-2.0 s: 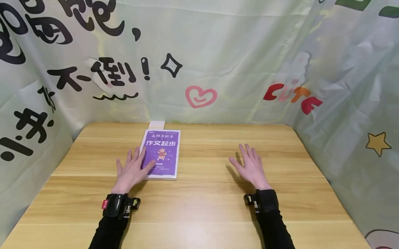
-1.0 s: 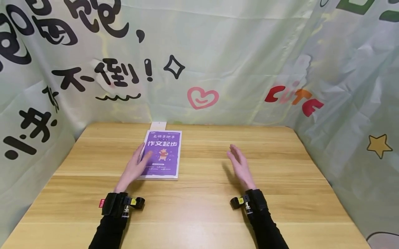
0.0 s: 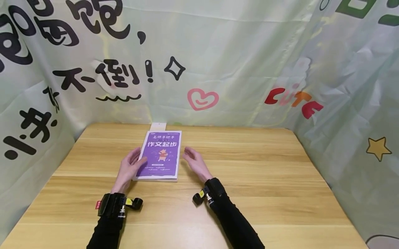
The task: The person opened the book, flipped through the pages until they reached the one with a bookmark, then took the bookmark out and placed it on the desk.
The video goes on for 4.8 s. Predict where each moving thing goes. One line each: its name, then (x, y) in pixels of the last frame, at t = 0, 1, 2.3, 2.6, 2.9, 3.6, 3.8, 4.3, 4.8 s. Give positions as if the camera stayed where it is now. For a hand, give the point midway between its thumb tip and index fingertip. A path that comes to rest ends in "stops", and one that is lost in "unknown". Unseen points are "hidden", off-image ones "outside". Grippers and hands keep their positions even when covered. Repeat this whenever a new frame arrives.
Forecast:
purple paperback book: (160, 155) (163, 156) (189, 165) (195, 168) (200, 171) (205, 175) stops
left hand: (144, 154) (148, 160) (178, 172) (184, 175) (189, 179) (194, 185) stops
right hand: (187, 151) (182, 156) (209, 168) (215, 171) (220, 174) (227, 179) stops

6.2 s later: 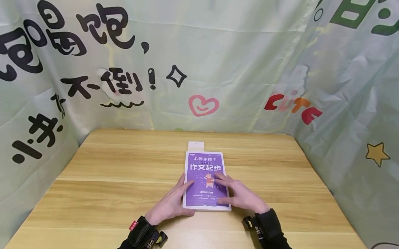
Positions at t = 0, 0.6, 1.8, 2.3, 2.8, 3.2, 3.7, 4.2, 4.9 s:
right hand: (219, 192) (214, 200) (214, 201) (216, 204) (217, 205) (219, 202) (219, 196) (217, 187) (214, 173)

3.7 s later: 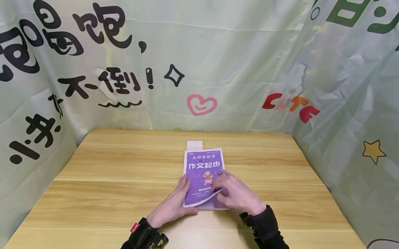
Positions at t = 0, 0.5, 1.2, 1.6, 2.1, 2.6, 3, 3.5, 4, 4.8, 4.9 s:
purple paperback book: (204, 179) (204, 179) (205, 179) (204, 180) (205, 179) (201, 179) (198, 178) (191, 178) (187, 178) stops
right hand: (218, 195) (215, 186) (213, 172) (208, 171) (197, 177) (191, 185) (188, 190) (194, 190) (203, 186) (210, 189) (210, 189)

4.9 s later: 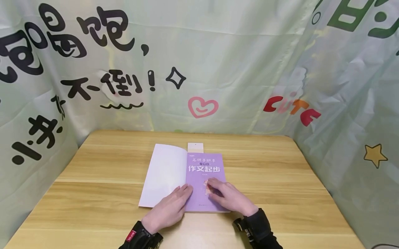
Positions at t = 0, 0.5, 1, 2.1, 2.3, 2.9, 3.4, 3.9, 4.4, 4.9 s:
right hand: (211, 191) (212, 191) (210, 200) (207, 204) (208, 204) (211, 206) (215, 204) (215, 201) (214, 194) (213, 188)

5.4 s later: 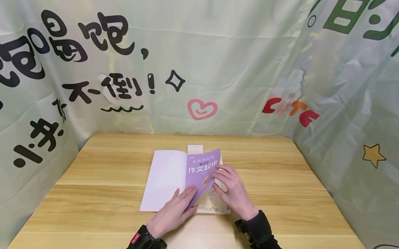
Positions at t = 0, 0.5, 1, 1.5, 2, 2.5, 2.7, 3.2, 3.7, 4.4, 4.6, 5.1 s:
left hand: (199, 200) (201, 193) (197, 189) (186, 177) (180, 173) (178, 179) (178, 182) (186, 192) (193, 199) (199, 205) (199, 205) unknown
right hand: (214, 181) (217, 171) (208, 175) (200, 182) (196, 186) (194, 190) (193, 193) (193, 197) (205, 192) (205, 198) (205, 203) (206, 206)

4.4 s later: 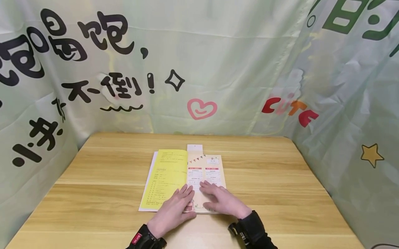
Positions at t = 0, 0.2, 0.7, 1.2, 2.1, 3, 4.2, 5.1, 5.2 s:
right hand: (204, 198) (204, 202) (205, 206) (206, 207) (207, 205) (208, 194) (214, 178) (212, 176) (211, 176)

